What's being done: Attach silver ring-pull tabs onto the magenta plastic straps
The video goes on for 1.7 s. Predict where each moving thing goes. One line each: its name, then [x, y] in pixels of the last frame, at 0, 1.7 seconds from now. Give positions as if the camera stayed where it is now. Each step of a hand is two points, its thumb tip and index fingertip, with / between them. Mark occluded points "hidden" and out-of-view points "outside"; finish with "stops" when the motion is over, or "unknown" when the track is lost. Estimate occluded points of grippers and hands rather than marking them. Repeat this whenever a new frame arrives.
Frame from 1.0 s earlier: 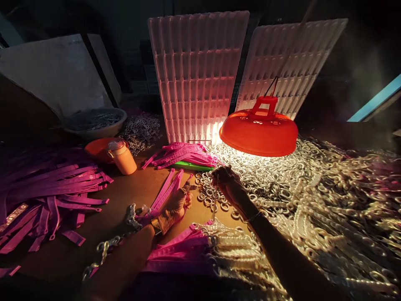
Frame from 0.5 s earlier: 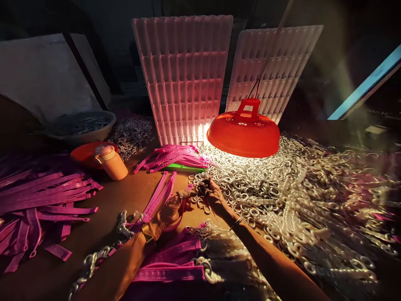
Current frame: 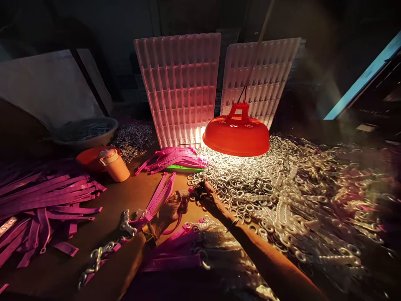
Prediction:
magenta plastic strap: [182, 207] [190, 259]
silver ring-pull tab: [197, 191] [197, 246]
left hand: [188, 186]/[190, 197] [197, 255]/[202, 272]

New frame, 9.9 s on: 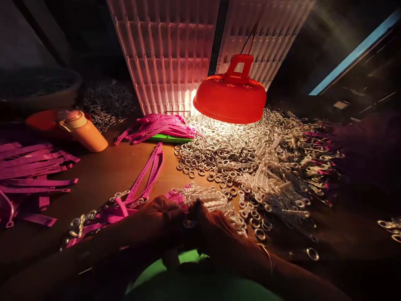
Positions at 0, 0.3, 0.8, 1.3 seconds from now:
magenta plastic strap: [187, 219] [187, 228] [183, 231] [186, 241]
silver ring-pull tab: [190, 222] [191, 224] [188, 227] [192, 238]
left hand: [193, 213]/[181, 233] [186, 222]/[183, 241] [188, 221]/[184, 242] [189, 236]/[189, 259]
right hand: [198, 234]/[188, 221] [190, 250]/[181, 221] [195, 240]/[192, 239] [189, 243]/[187, 242]

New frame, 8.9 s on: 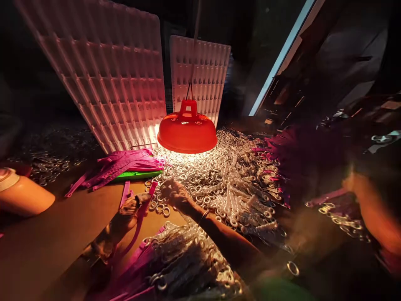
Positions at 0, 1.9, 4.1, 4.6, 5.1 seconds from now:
magenta plastic strap: [143, 211] outside hidden hidden hidden
silver ring-pull tab: [164, 187] [157, 268] hidden hidden hidden
magenta plastic strap: hidden [107, 231] hidden hidden [134, 223]
silver ring-pull tab: hidden hidden hidden [203, 187] [144, 208]
left hand: [152, 195]/[147, 198] [154, 267]/[148, 289] unknown
right hand: [159, 190]/[163, 189] [154, 283]/[156, 276] [234, 192]/[228, 184] [202, 190]/[198, 188] [145, 207]/[148, 212]

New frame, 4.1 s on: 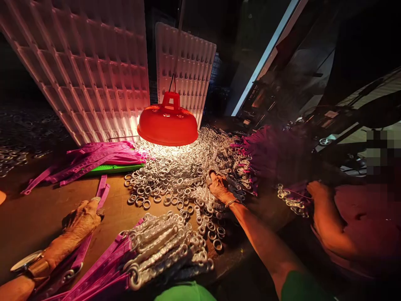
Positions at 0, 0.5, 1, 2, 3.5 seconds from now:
magenta plastic strap: hidden hidden [111, 214] [102, 215] [129, 188]
silver ring-pull tab: hidden [183, 178] [123, 199] [114, 202] [137, 189]
right hand: [213, 184]/[208, 176] [183, 180]/[179, 179] [123, 198]/[127, 203] [163, 161]/[161, 165] [158, 182]/[153, 186]

